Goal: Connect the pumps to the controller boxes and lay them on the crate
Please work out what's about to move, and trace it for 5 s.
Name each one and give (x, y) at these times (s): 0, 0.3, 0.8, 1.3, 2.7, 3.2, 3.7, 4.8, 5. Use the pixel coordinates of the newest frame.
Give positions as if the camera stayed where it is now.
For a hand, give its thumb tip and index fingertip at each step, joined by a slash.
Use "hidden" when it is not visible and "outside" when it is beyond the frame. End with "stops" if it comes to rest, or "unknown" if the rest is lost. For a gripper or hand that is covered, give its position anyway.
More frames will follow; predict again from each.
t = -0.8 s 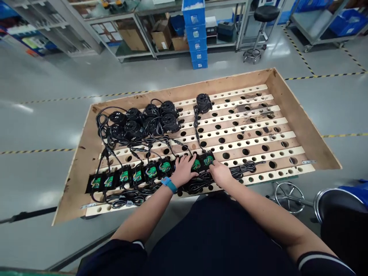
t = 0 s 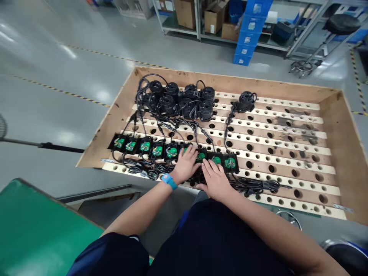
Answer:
left hand: (200, 163)/(200, 153) (200, 167)/(200, 155) (183, 164)/(177, 151) (185, 169)/(180, 155) (156, 166)/(149, 144) (127, 156)/(124, 145) (123, 157)/(113, 143) (118, 158)/(120, 146) (118, 158)/(121, 145)
right hand: (198, 183)/(203, 165) (195, 181)/(200, 164) (183, 176)/(187, 155) (180, 173)/(187, 156) (148, 175)/(156, 153) (120, 171)/(126, 148) (119, 169)/(114, 145) (124, 163)/(120, 144) (135, 171)/(134, 154)

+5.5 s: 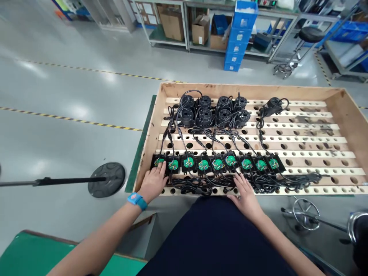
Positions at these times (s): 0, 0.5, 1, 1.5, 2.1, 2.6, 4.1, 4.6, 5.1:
left hand: (165, 176)/(164, 163) (203, 171)/(203, 158) (217, 165)/(213, 151) (250, 169)/(244, 151) (250, 165)/(246, 151) (239, 171)/(234, 153) unknown
right hand: (230, 193)/(232, 177) (267, 214)/(272, 203) (308, 235)/(302, 227) (327, 259)/(319, 252) (315, 200)/(311, 194) (264, 183)/(261, 171) outside outside outside

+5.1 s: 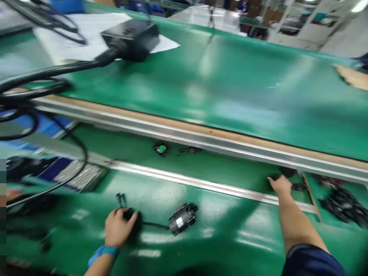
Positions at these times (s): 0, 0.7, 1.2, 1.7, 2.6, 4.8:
black pump with cable: (183, 219) (184, 224) (174, 231) (161, 239) (164, 263) (170, 238)
black controller box with green circuit board: (161, 148) (161, 148) (163, 153) (176, 194) hidden hidden
black controller box with cables: (286, 173) (249, 251) (249, 251) (249, 251) (249, 251) hidden
left hand: (136, 212)/(128, 211) (100, 248)/(110, 248) unknown

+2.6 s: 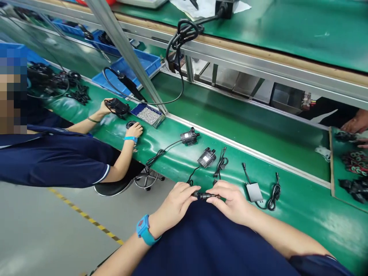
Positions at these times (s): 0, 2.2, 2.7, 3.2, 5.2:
black pump with cable: (207, 158) (204, 160) (203, 160) (201, 164) hidden
left hand: (194, 196)/(201, 189) (197, 184)/(186, 189) (195, 179)/(183, 185) (190, 185)/(186, 178) unknown

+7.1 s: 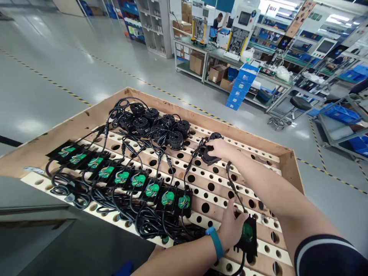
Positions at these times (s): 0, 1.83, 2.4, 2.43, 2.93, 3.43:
black controller box with green circuit board: (247, 232) (203, 207) (205, 207) (205, 206) (202, 204) (201, 208)
left hand: (243, 214)/(237, 200) (200, 196)/(205, 195) (206, 222)/(206, 192) (205, 222)/(207, 192) (199, 219)/(206, 199) (193, 217)/(204, 198)
right hand: (209, 153)/(205, 145) (229, 219)/(235, 218) (232, 166)/(227, 166) (228, 164)/(223, 165) (200, 185)/(198, 178) (241, 252)/(236, 250)

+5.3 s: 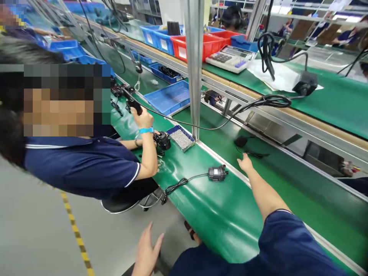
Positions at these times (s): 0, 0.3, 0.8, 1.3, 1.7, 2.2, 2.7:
black pump with cable: (217, 173) (217, 173) (217, 173) (209, 187) (207, 185) stops
black controller box with green circuit board: (241, 142) (241, 142) (249, 176) (255, 218) (234, 223) (225, 254) (223, 259)
left hand: (159, 233)/(151, 224) (168, 196)/(162, 189) (166, 207)/(160, 207) (167, 231)/(165, 223) (183, 231)/(187, 226) (192, 246)/(199, 239) (193, 245)/(200, 236)
right hand: (239, 159)/(244, 153) (235, 157)/(241, 154) (251, 185)/(253, 188) (250, 199)/(251, 200) (215, 211)/(216, 216) (210, 250)/(206, 248) (206, 253)/(206, 256)

